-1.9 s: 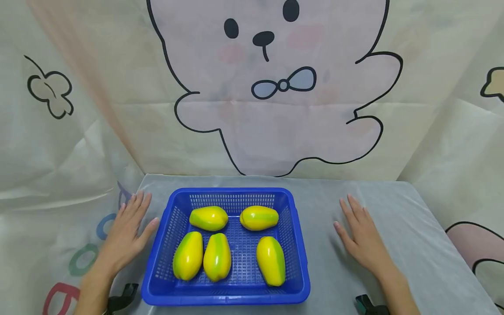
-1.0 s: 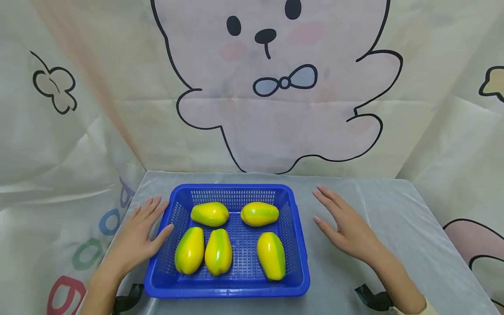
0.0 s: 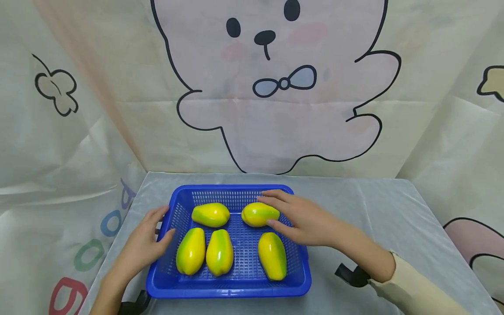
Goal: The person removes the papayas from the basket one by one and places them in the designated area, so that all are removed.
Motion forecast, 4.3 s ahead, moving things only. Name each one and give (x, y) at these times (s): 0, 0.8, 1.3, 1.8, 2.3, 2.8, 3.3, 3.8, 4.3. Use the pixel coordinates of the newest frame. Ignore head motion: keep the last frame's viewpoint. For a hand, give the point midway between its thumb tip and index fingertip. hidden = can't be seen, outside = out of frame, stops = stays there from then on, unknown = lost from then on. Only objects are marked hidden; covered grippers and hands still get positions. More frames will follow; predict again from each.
yellow-green papaya: (220, 253) (220, 253) (220, 253) (216, 257) (216, 256) (219, 259) (218, 253) (219, 247) (233, 235)
right hand: (266, 213) (230, 228) (219, 248) (216, 260) (216, 266) (219, 265) (217, 257) (213, 253) (227, 236)

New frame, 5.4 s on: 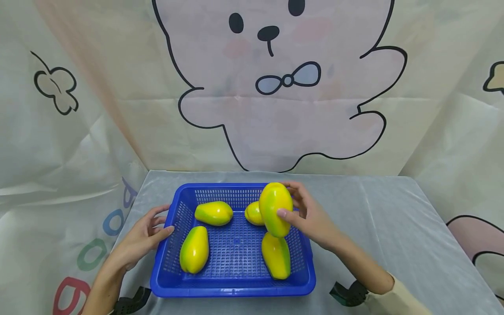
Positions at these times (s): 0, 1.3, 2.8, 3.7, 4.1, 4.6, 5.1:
yellow-green papaya: (276, 209) (324, 210) (317, 222) (312, 215) stops
right hand: (282, 200) (329, 199) (320, 216) (325, 204) (314, 202) (298, 205) (284, 211)

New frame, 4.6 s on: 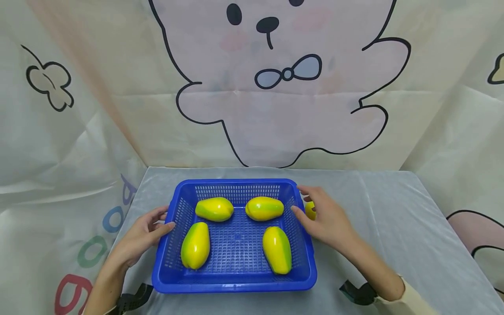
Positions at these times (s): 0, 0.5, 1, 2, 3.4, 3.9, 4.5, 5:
yellow-green papaya: (265, 208) (265, 208) (265, 208) (257, 208) (254, 214) stops
right hand: (299, 201) (286, 206) (274, 210) (247, 209) (252, 215) stops

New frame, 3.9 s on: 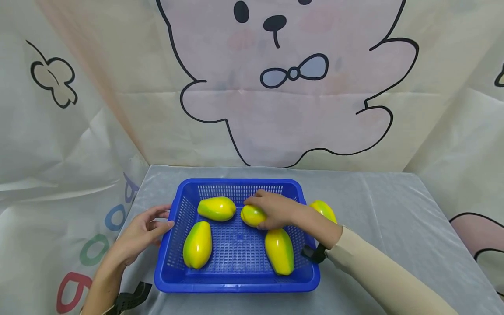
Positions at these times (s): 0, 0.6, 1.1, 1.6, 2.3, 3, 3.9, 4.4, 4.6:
yellow-green papaya: (256, 215) (257, 218) (258, 215) (263, 215) (270, 210) (283, 208) (310, 208) (326, 208) (334, 208)
right hand: (253, 216) (255, 219) (255, 218) (260, 216) (266, 210) (283, 206) (315, 203) (330, 200) (338, 200)

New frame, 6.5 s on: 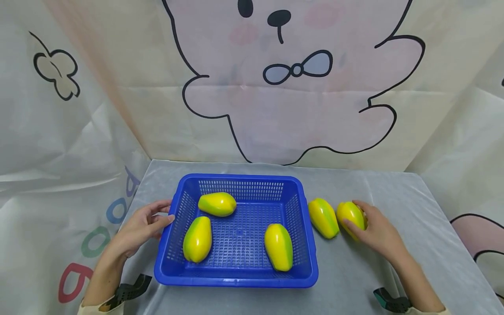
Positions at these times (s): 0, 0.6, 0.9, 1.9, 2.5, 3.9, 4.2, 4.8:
right hand: (354, 212) (354, 214) (356, 213) (347, 207) (331, 207) (278, 229) (274, 237) (269, 242)

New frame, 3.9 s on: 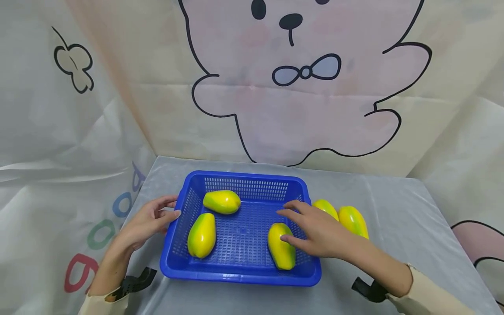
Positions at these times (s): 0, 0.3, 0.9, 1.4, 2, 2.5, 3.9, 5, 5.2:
yellow-green papaya: (281, 246) (281, 246) (278, 245) (266, 239) (265, 241) (269, 241) (268, 230) (286, 225) (290, 225)
right hand: (283, 228) (278, 236) (273, 241) (263, 241) (258, 245) (267, 243) (264, 231) (286, 221) (291, 221)

